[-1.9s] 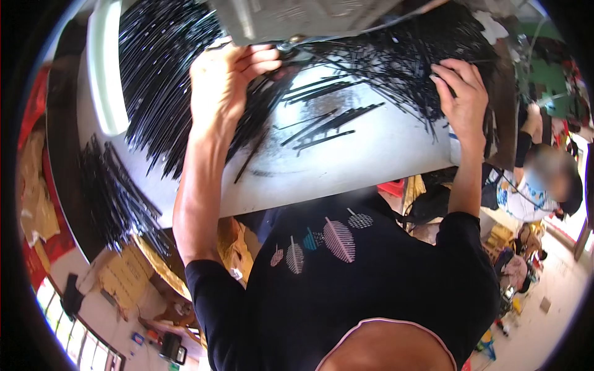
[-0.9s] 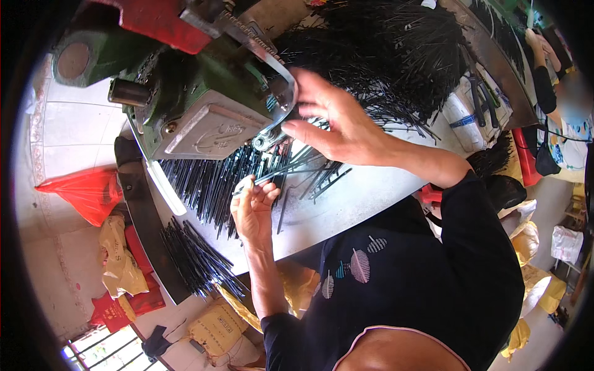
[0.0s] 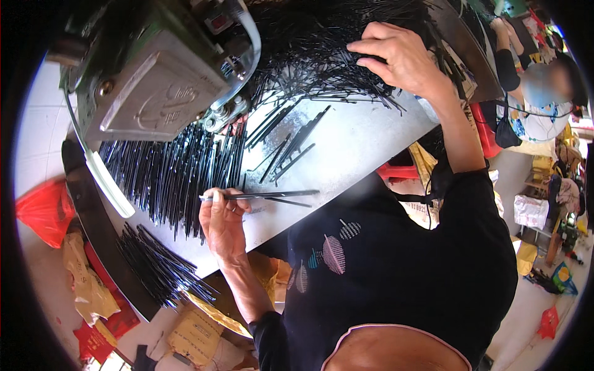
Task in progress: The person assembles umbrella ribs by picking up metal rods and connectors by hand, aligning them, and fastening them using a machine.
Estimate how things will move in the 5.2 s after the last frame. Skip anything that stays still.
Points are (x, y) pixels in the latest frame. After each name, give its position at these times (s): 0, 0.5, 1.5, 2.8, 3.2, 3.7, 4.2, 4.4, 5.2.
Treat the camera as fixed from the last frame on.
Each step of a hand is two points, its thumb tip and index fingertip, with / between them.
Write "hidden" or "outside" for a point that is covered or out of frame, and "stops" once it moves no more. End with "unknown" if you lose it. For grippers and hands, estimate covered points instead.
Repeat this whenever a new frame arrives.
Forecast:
black folding umbrella rib: (260, 196) (249, 177) (243, 168) (246, 160) (247, 157) (235, 185) (173, 246) stops
thin black tipped rod: hidden (265, 120) (285, 143) (267, 166) (266, 161) (248, 188) hidden hidden hidden
left hand: (215, 196)/(222, 192) (224, 147)/(230, 146) (230, 122)/(222, 111) (231, 111)/(223, 112) (229, 111)/(229, 114) (208, 125)/(209, 127) (234, 208)/(224, 205) (248, 194)/(235, 184) (249, 146)/(254, 159)
right hand: (365, 56)/(359, 47) (249, 127)/(238, 124) (234, 114)/(234, 116) (241, 140)/(255, 160) (240, 131)/(253, 154) (246, 143)/(251, 150) (272, 158)/(260, 155) (269, 146)/(263, 142) (269, 144)/(256, 140)

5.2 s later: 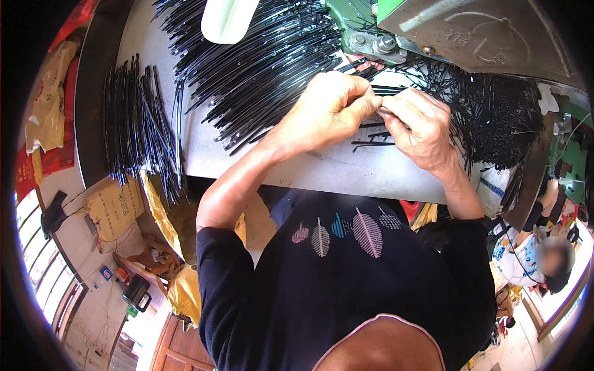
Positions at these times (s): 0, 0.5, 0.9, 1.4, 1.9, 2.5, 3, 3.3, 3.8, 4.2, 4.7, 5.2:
black folding umbrella rib: (320, 107) (302, 62) (323, 71) (331, 74) (338, 85) (352, 82) (368, 48) (371, 46) (371, 41) (371, 37) (368, 35) (373, 38)
short black connector strut with wire: (382, 107) (402, 87) (403, 83) (406, 81) (401, 77) (392, 77) hidden hidden hidden hidden hidden hidden
left hand: (379, 100)/(365, 112) (349, 40)/(356, 31) (366, 53)/(368, 41) (371, 55)/(378, 44) (355, 76)/(362, 51) (353, 87)/(349, 90) (348, 40)/(357, 37) (349, 36)/(359, 37) (354, 36)/(362, 36) (356, 33)/(362, 32) (345, 31)/(355, 31) (361, 32)/(367, 37)
right hand: (387, 113)/(386, 100) (382, 86)/(380, 81) (385, 75)/(381, 68) (392, 69)/(385, 64) (395, 65)/(381, 69) (417, 64)/(391, 59) (451, 67)/(432, 59) (454, 68)/(433, 59) (452, 67)/(431, 57) (448, 64)/(433, 55) stops

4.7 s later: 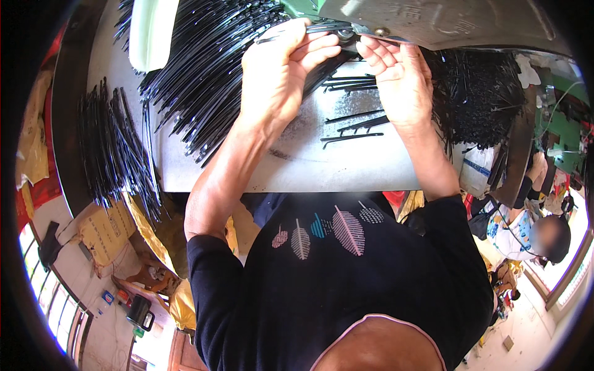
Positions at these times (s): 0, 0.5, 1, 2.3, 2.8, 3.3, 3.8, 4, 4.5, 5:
black folding umbrella rib: (325, 27) (329, 30) (335, 41) (313, 106) (317, 105) (314, 103) (308, 104) (312, 104) (326, 96) (311, 96)
thin black tipped rod: hidden hidden hidden (377, 114) (373, 111) (376, 109) (393, 107) (343, 120) (358, 110) (344, 107)
left hand: (298, 26)/(311, 25) (315, 24)/(324, 28) (305, 32)/(315, 38) (342, 55)/(336, 35) (352, 48)/(347, 33) (349, 48)/(346, 32) (344, 50)/(345, 35) (347, 53)/(342, 36) (351, 37)/(342, 33) (348, 36)/(349, 46)
right hand: (412, 43)/(392, 35) (414, 45)/(394, 40) (470, 97)/(470, 88) (351, 49)/(345, 52) (361, 44)/(349, 46) (361, 44)/(351, 53) (367, 41)/(358, 61) (346, 71)/(336, 96) (352, 60)/(345, 94) (383, 62)/(375, 71)

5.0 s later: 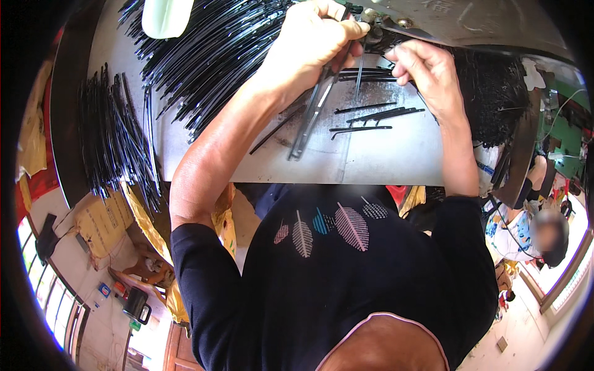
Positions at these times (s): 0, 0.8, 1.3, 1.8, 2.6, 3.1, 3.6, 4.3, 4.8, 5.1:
black folding umbrella rib: (322, 85) (181, 110) stops
black folding umbrella rib: hidden hidden (300, 104) (264, 75) (285, 69) (295, 68) (294, 67) (299, 64) (305, 67) (318, 64)
thin black tipped rod: (356, 97) (179, 137) (179, 137) (179, 137) hidden hidden hidden hidden hidden hidden
short black connector strut with wire: hidden (361, 74) (354, 79) (366, 77) (373, 69) (377, 66) (379, 65) (383, 59) (385, 61) (356, 66)
left hand: (361, 27)/(362, 37) (280, 137)/(274, 132) (343, 83)/(335, 86) (288, 55)/(286, 49) (325, 47)/(332, 33) (343, 45)/(341, 32) (342, 40)/(340, 31) (342, 36)/(343, 24) (331, 44)/(338, 18) (324, 69)/(319, 70)
right hand: (394, 55)/(385, 64) (368, 77)/(370, 71) (358, 97)/(355, 79) (352, 83)/(352, 79) (355, 66)/(353, 61) (360, 59)/(357, 55) (361, 58)/(357, 54) (365, 53)/(362, 47) (373, 48)/(366, 54) (372, 47)/(356, 56)

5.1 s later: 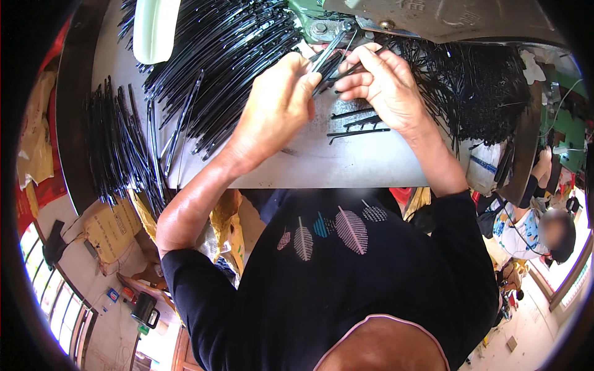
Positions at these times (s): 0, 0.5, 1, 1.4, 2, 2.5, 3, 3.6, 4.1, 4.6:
black folding umbrella rib: (314, 70) (307, 73) (304, 84) (315, 81) (329, 23) (330, 21) (329, 24) (329, 36) (334, 29) (333, 24)
left hand: (318, 75)/(315, 76) (302, 92)/(305, 100) (351, 275)/(422, 202) (417, 242)/(460, 202) (296, 23)/(314, 25) (296, 22)/(316, 23) (301, 27)/(314, 26) (295, 33)/(309, 28) (303, 27)/(316, 24) (309, 19)/(319, 23)
right hand: (366, 51)/(352, 61) (352, 46)/(330, 47) (386, 55)/(360, 51) (399, 59)/(377, 52) (419, 43)/(401, 33) (418, 42)/(399, 29) (418, 41)/(401, 31) (414, 47)/(397, 36) (418, 45)/(398, 32) (411, 42)/(400, 40)

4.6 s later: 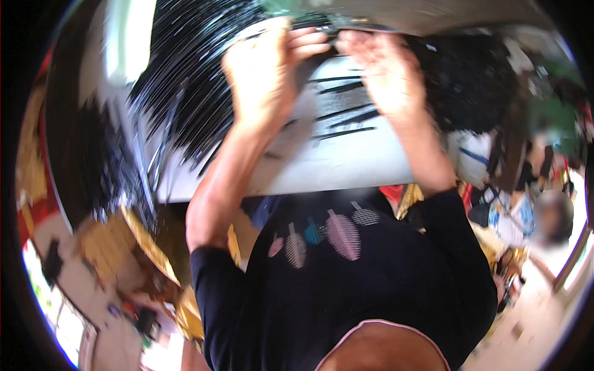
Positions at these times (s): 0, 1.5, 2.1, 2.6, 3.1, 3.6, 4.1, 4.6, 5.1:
black folding umbrella rib: (306, 23) (301, 99) (303, 100) (299, 97) (312, 102) (314, 93) (293, 100) (191, 124) (180, 140)
thin black tipped rod: hidden (360, 102) (363, 107) (381, 104) (334, 120) (337, 109) (319, 113) (203, 136) hidden
left hand: (281, 21)/(292, 24) (322, 54)/(318, 39) (327, 52)/(323, 28) (319, 47)/(322, 27) (335, 51)/(319, 28) (327, 33)/(313, 23) (331, 29)/(330, 45) (208, 63)/(199, 41) (175, 168)/(151, 169)
right hand: (389, 35)/(377, 34) (340, 47)/(334, 45) (340, 40)/(331, 40) (342, 33)/(331, 38) (324, 80)/(322, 109) (329, 63)/(323, 95) (368, 82)/(364, 79) (346, 78)/(349, 73) (348, 71)/(341, 57)

